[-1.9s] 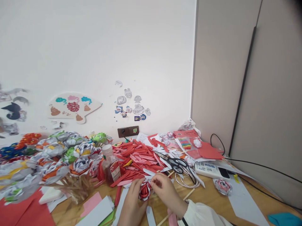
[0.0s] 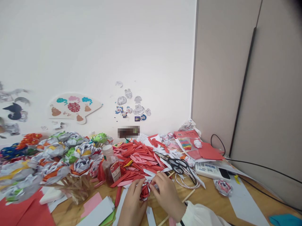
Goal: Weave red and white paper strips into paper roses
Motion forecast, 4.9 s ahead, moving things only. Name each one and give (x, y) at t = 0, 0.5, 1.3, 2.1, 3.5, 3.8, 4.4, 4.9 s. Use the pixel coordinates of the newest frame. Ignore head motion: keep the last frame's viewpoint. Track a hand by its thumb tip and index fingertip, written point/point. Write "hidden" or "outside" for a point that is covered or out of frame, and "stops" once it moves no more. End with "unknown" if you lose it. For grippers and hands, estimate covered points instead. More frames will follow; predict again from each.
left hand: (140, 199)/(146, 180) (139, 200)/(147, 180) (142, 194)/(141, 174) (146, 198)/(146, 180) (145, 200)/(147, 179) (144, 200)/(147, 180) (145, 201)/(151, 181) (144, 202)/(149, 180)

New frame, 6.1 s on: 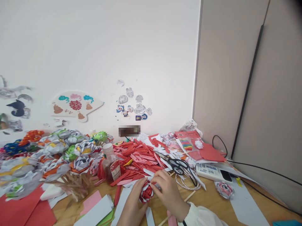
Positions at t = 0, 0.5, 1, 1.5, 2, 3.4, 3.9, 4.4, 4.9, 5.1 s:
red and white woven paper rose: (147, 191) (147, 192) (147, 194) (147, 196) (147, 197) (146, 195) (145, 196) stops
left hand: (142, 201)/(147, 180) (142, 201)/(148, 180) (142, 203)/(149, 181) (142, 206)/(151, 183) (142, 208)/(152, 183) (143, 204)/(149, 180) stops
right hand: (153, 184)/(151, 185) (151, 184)/(151, 189) (150, 188)/(149, 191) (149, 187)/(150, 192) (148, 189)/(148, 193) (153, 192)/(145, 191) (152, 193)/(145, 191) (150, 198)/(143, 199) stops

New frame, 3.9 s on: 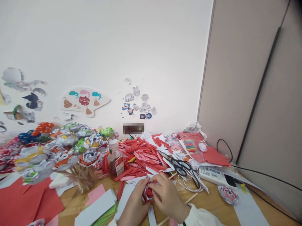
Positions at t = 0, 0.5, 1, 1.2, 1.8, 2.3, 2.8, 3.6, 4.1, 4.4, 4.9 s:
red and white woven paper rose: (148, 193) (147, 194) (147, 194) (147, 194) (147, 194) (146, 188) (146, 187) (146, 185) (147, 186) (146, 185) (148, 183)
left hand: (145, 201)/(151, 179) (146, 200)/(153, 180) (146, 201)/(153, 180) (145, 202)/(153, 180) (145, 202)/(154, 181) (146, 197)/(149, 177) (145, 197)/(148, 176) (147, 194)/(147, 176) (148, 197)/(148, 175) (148, 194)/(146, 175) (146, 185)/(144, 173)
right hand: (155, 190)/(147, 188) (152, 195)/(146, 195) (154, 195)/(147, 194) (154, 195)/(147, 194) (152, 197)/(146, 195) (151, 193)/(149, 194) (151, 191)/(149, 193) (152, 187)/(150, 189) (155, 184)/(155, 186) (152, 184)/(154, 185) (155, 181)/(153, 181)

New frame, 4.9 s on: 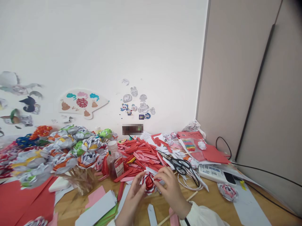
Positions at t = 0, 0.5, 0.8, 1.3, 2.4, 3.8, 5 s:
red and white woven paper rose: (148, 183) (148, 186) (152, 191) (151, 190) (150, 190) (151, 192) (149, 193)
left hand: (146, 185)/(144, 174) (141, 179)/(145, 176) (146, 183)/(150, 177) (147, 185)/(149, 177) (149, 185)/(151, 178) (150, 187)/(152, 179) (146, 185)/(150, 176)
right hand: (155, 181)/(153, 181) (154, 180)/(153, 181) (155, 179)/(153, 182) (154, 182)/(153, 185) (154, 183)/(153, 188) (153, 184)/(154, 189) (154, 184)/(152, 186)

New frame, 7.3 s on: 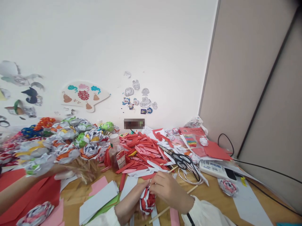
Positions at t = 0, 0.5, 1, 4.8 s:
right hand: (149, 189)/(150, 193) (149, 190)/(150, 191) (153, 183)/(152, 185) (151, 185)/(152, 187)

